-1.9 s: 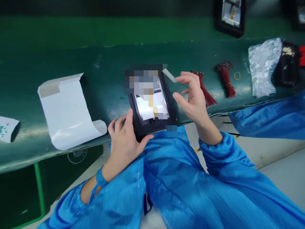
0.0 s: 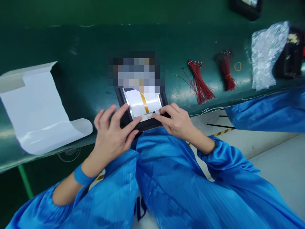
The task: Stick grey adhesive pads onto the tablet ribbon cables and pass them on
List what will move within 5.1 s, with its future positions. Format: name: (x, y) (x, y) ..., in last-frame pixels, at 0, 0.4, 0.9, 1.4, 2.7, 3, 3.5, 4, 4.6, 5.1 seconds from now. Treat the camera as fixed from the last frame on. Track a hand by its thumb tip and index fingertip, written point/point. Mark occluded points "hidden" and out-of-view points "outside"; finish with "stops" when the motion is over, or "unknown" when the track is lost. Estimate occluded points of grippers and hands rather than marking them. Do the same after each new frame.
open tablet in black tray: (140, 94) (140, 94) (140, 94) (140, 94) (140, 94) (140, 94) (140, 94) (140, 94) (144, 96) (138, 72)
left hand: (137, 131)/(143, 117) (137, 131)/(144, 121) (144, 112)/(143, 112) (140, 114)/(138, 109) (148, 128)/(155, 119) (113, 70)/(108, 69) (117, 64)/(108, 65) (129, 70)/(117, 62) outside outside
right hand: (161, 118)/(153, 116) (178, 84)/(174, 84) (156, 101)/(153, 105) (157, 111)/(157, 116) (162, 112)/(162, 113) (163, 110)/(163, 113) (164, 112)/(162, 115) (164, 112)/(162, 115) (164, 118)/(161, 115) (147, 104)/(147, 105)

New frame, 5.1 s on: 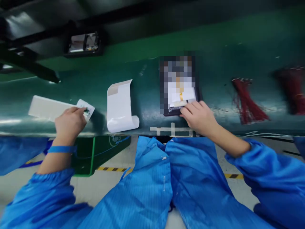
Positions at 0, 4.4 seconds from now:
open tablet in black tray: (179, 86) (240, 8)
curled white backing sheet: (120, 108) (149, 130)
right hand: (182, 112)/(181, 113) (142, 120)/(143, 121)

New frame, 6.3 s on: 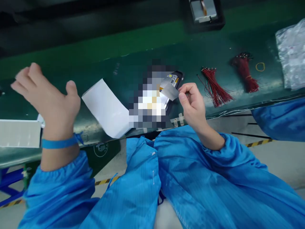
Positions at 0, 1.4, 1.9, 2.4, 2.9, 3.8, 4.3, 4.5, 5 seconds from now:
open tablet in black tray: (156, 99) (156, 99) (153, 92) (161, 88) stops
grey adhesive pad: (171, 91) (175, 81) (181, 76) (163, 111) (164, 111) (167, 110) (167, 109) (169, 108) (170, 107)
grey adhesive pad: hidden hidden (131, 102) (128, 106) (152, 106) (158, 104) (159, 103) (163, 108) (147, 98)
left hand: (83, 88)/(59, 71) (159, 124)/(148, 107) (152, 122)/(130, 104) (148, 125)/(126, 107) (158, 127)/(145, 109) (163, 126)/(157, 106) (161, 125)/(158, 106) (160, 125)/(162, 108) (157, 117)/(148, 99)
right hand: (178, 91)/(178, 95) (179, 80)/(178, 85) (187, 72)/(186, 80) (169, 110)/(171, 111) (172, 110)/(171, 110) (173, 106)/(172, 107) (176, 114)/(169, 108) (176, 116)/(168, 111) (209, 76)/(208, 75)

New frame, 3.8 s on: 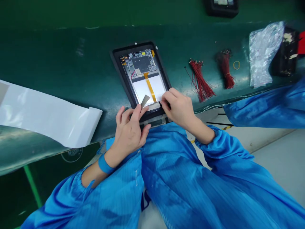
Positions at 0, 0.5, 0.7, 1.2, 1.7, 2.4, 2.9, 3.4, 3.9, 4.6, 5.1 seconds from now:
grey adhesive pad: (145, 101) (145, 99) (150, 104) (131, 92) (141, 79) (145, 82) (161, 91) (168, 91) (169, 92) (172, 98) (150, 73)
left hand: (151, 124)/(143, 103) (148, 124)/(145, 102) (147, 123)/(149, 105) (144, 116)/(133, 94) (155, 103)/(141, 86) (160, 106)/(147, 87) (159, 113)/(161, 100) (160, 112)/(163, 93) (159, 111)/(164, 93) (157, 115)/(169, 100) (108, 55)/(94, 0)
right hand: (161, 102)/(160, 103) (164, 111)/(156, 104) (164, 112)/(155, 107) (197, 70)/(195, 69) (170, 82)/(168, 86) (168, 102)/(168, 105) (170, 102)/(168, 106) (170, 102)/(167, 105) (169, 101)/(166, 105) (170, 103)/(166, 104) (168, 98)/(168, 97)

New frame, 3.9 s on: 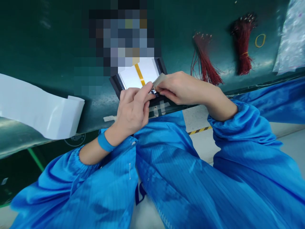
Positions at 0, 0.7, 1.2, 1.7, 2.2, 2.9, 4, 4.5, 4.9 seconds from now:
open tablet in black tray: (133, 59) (133, 59) (133, 59) (133, 59) (133, 59) (140, 60) outside stops
open tablet in black tray: hidden hidden outside outside outside outside outside outside (124, 70)
curled white backing sheet: (39, 108) (39, 108) (39, 108) (39, 108) (39, 108) (39, 108) outside outside (17, 86)
grey adhesive pad: (159, 80) (163, 87) (133, 52) (97, 9) outside outside outside (6, 103) (4, 90)
left hand: (148, 103)/(152, 81) (146, 107)/(157, 90) (83, 27)/outside (102, 40)/outside (93, 18)/outside outside (46, 132)/outside (63, 128)/(6, 105) (60, 127)/(42, 105)
right hand: (161, 91)/(159, 95) (162, 93)/(158, 94) (160, 87)/(161, 86) (161, 88)/(160, 87) (161, 88)/(161, 87) (140, 99)/(143, 97) outside (21, 9)/outside (160, 89)/(155, 91)

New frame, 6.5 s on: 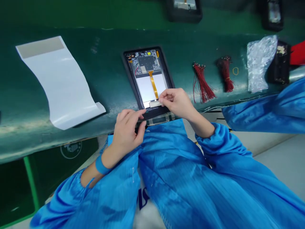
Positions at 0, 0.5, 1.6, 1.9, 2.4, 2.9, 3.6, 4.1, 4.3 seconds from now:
grey adhesive pad: (155, 104) (152, 102) (162, 99) (164, 99) (171, 97) (171, 97) (171, 97) hidden hidden
thin red wire: hidden hidden hidden hidden hidden hidden (191, 67) (182, 76) (182, 78)
left hand: (143, 122)/(147, 112) (148, 116)/(151, 106) (159, 116)/(161, 101) (146, 107)/(147, 105) (154, 102)/(152, 105) (161, 100)/(160, 98) (153, 100)/(152, 101) (165, 93)/(165, 96) (172, 88)/(174, 86)
right hand: (159, 101)/(159, 103) (159, 100)/(158, 103) (166, 97)/(169, 100) (166, 97)/(168, 100) (166, 98)/(164, 99) (193, 66)/(193, 68) (192, 66)/(189, 67) (182, 77)/(180, 77) (186, 78)/(180, 80)

